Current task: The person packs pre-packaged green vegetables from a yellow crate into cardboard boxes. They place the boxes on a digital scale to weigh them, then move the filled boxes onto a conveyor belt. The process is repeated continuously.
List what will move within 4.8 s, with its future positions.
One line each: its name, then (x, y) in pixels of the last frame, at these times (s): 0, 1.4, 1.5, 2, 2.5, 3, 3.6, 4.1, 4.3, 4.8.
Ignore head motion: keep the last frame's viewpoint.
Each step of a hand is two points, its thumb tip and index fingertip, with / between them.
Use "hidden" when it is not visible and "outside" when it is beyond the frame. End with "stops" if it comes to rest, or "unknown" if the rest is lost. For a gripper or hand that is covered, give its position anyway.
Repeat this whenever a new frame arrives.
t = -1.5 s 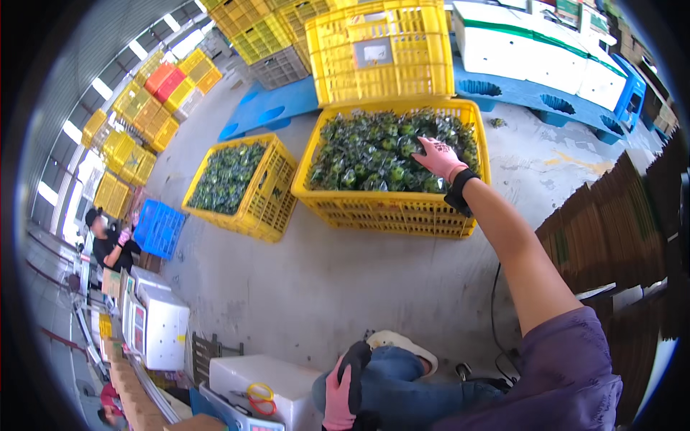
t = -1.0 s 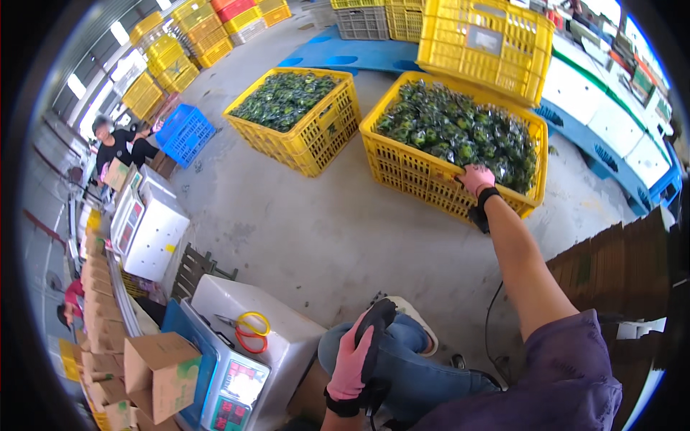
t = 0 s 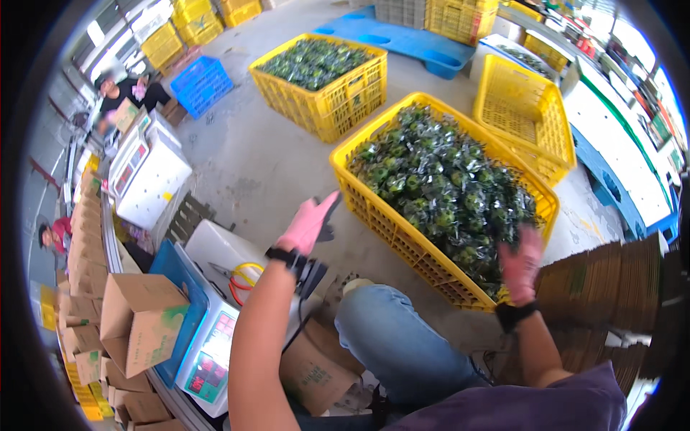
plastic-wrapped lime: hidden hidden hidden hidden hidden hidden hidden (113, 248) (114, 321) (121, 330)
left hand: (336, 191)/(333, 208) (342, 237)/(328, 227) (334, 245)/(320, 229) unknown
right hand: (506, 243)/(522, 226) (517, 249)/(531, 228) (500, 242)/(513, 212) (421, 238)/(403, 199) (454, 216)/(450, 188) (459, 194)/(454, 183) (355, 213)/(342, 195) (136, 266)/(102, 214) (119, 310)/(88, 294) (104, 307)/(93, 300)

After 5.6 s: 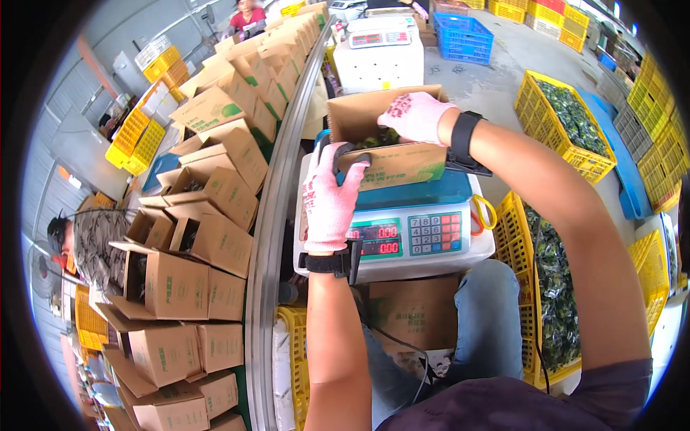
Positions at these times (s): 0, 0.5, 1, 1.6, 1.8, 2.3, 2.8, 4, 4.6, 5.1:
cardboard box with green print: (388, 140) (388, 140) (388, 140) (388, 140) (388, 140) (388, 140) (386, 142) (413, 113) outside outside
plastic-wrapped lime: (386, 137) (573, 196) hidden hidden hidden hidden hidden hidden hidden hidden
plastic-wrapped lime: hidden hidden hidden (432, 84) (364, 126) (354, 134) hidden hidden hidden hidden
left hand: (358, 165)/(346, 146) (294, 155)/(282, 140) (288, 156)/(282, 141) (340, 164)/(335, 148) (334, 162)/(327, 145) (263, 169)/(258, 154) (365, 172)/(329, 142) (357, 141)/(361, 126) outside outside
right hand: (394, 128)/(394, 126) (578, 197)/(578, 180) (532, 255)/(539, 235) (438, 118)/(434, 63) (396, 121)/(379, 91) (402, 105)/(386, 82) (377, 128)/(354, 116) (475, 124)/(463, 114) outside outside

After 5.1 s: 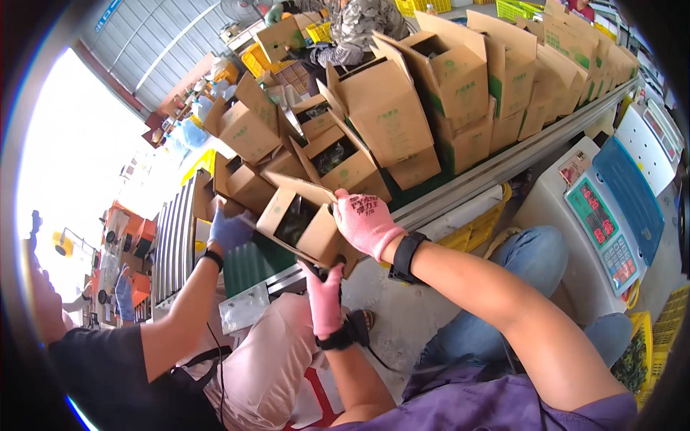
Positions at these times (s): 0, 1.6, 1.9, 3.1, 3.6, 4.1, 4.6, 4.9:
cardboard box with green print: hidden (554, 288) (567, 296) (569, 305) (562, 311) (607, 323) hidden hidden
left hand: (328, 264)/(312, 248) (521, 242)/(535, 229) (546, 246)/(551, 236) (541, 310)/(552, 274) (522, 300)/(555, 266) (567, 298)/(604, 256) (647, 372)/(651, 360) (619, 401)/(616, 394)
right hand: (333, 207)/(342, 206) (565, 314)/(564, 329) (583, 304)/(579, 308) (572, 298)/(575, 294) (625, 361)/(639, 356) (583, 390)/(601, 377) outside outside

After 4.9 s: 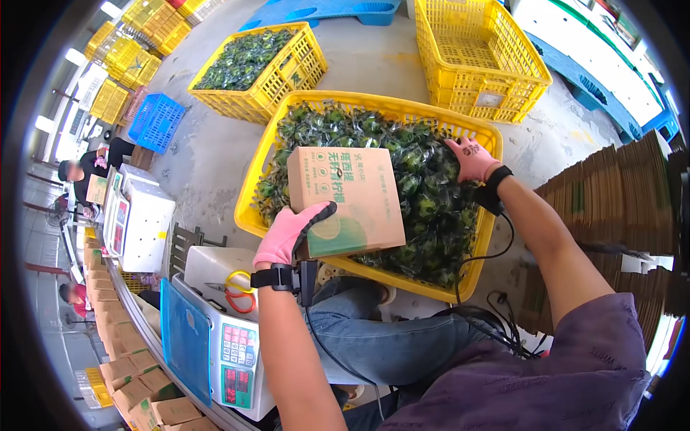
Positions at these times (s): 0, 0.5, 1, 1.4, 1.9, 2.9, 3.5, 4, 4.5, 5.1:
cardboard box with green print: (345, 201) (348, 207) (286, 198) (212, 225) (258, 198) (166, 259) (166, 359) stops
handful of wrapped limes: (444, 164) (402, 181) (283, 203) (227, 226) (261, 212) hidden hidden hidden hidden hidden
handful of wrapped limes: hidden hidden hidden (411, 214) (290, 123) hidden (159, 352) (159, 352) hidden hidden
left hand: (330, 205)/(328, 205) (320, 211)/(326, 215) (245, 249)/(259, 234) (217, 263)/(229, 240) (223, 260)/(235, 230) (197, 321)/(194, 285) (176, 398)/(176, 391) outside/(179, 425) (173, 402)/(162, 400) (171, 430)/(164, 419)
right hand: (462, 181)/(448, 142) (405, 202)/(394, 161) (336, 167)/(314, 129) (413, 225)/(404, 197) (346, 145)/(312, 51) (151, 321)/(135, 253) (141, 320)/(132, 296) (121, 327)/(104, 309) (140, 363)/(132, 354) (322, 191)/(319, 166)

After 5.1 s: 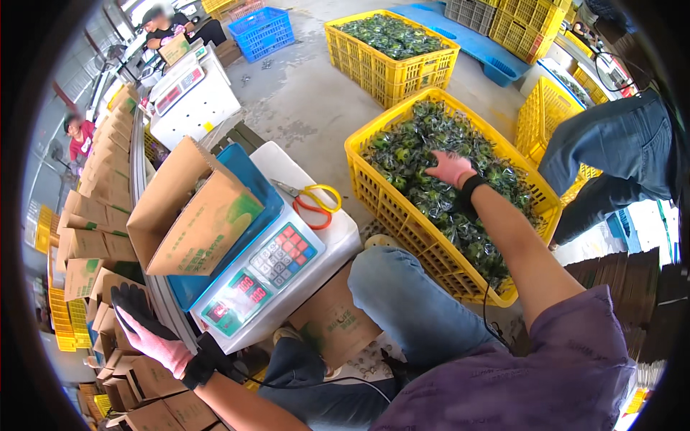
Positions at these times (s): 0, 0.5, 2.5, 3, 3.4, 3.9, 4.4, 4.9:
plastic-wrapped lime: (429, 162) (391, 117) hidden hidden hidden hidden hidden hidden
left hand: (121, 307)/(117, 289) (173, 265)/(150, 253) (176, 261)/(145, 249) (180, 263)/(158, 253) (165, 255)/(157, 244) (143, 272)/(135, 262) (140, 273)/(135, 264) (141, 277)/(135, 268)
right hand: (428, 170)/(432, 152) (388, 132)/(388, 97) (178, 212)/(171, 197) (160, 203)/(164, 193) (402, 100)/(389, 98) (456, 179)/(461, 161) (447, 193)/(449, 172) (397, 156)/(395, 141)

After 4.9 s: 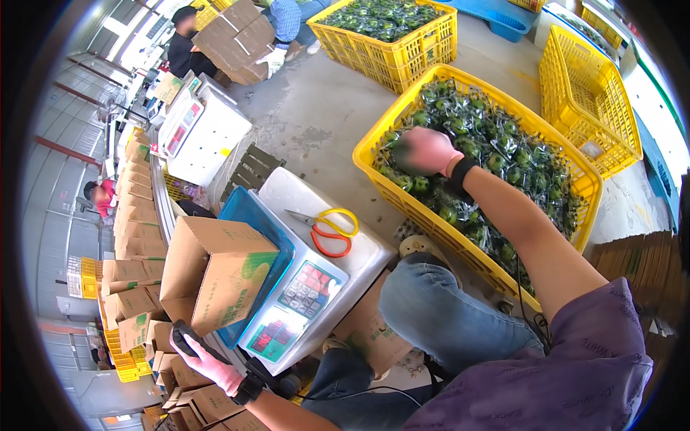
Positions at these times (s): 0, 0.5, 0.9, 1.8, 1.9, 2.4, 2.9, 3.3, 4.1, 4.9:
cardboard box with green print: (216, 275) (216, 275) (216, 275) (216, 275) (216, 275) (216, 275) (211, 278) (231, 256) (196, 300) outside
plastic-wrapped lime: hidden hidden (421, 141) (186, 308) (186, 308) (186, 308) hidden hidden hidden hidden
left hand: (183, 337)/(177, 328) (184, 340)/(178, 330) (184, 334)/(179, 325) (197, 327)/(181, 318) (191, 331)/(174, 320) (174, 363)/(167, 350) (208, 313)/(183, 303) (219, 290)/(205, 281) (203, 399)/(199, 374) outside
right hand: (411, 157)/(406, 139) (417, 141)/(435, 120) (425, 148)/(421, 132) (176, 265)/(156, 256) (175, 263)/(156, 251) (171, 215)/(159, 204) (220, 195)/(211, 188) (223, 210)/(216, 204) (242, 223)/(231, 210) outside

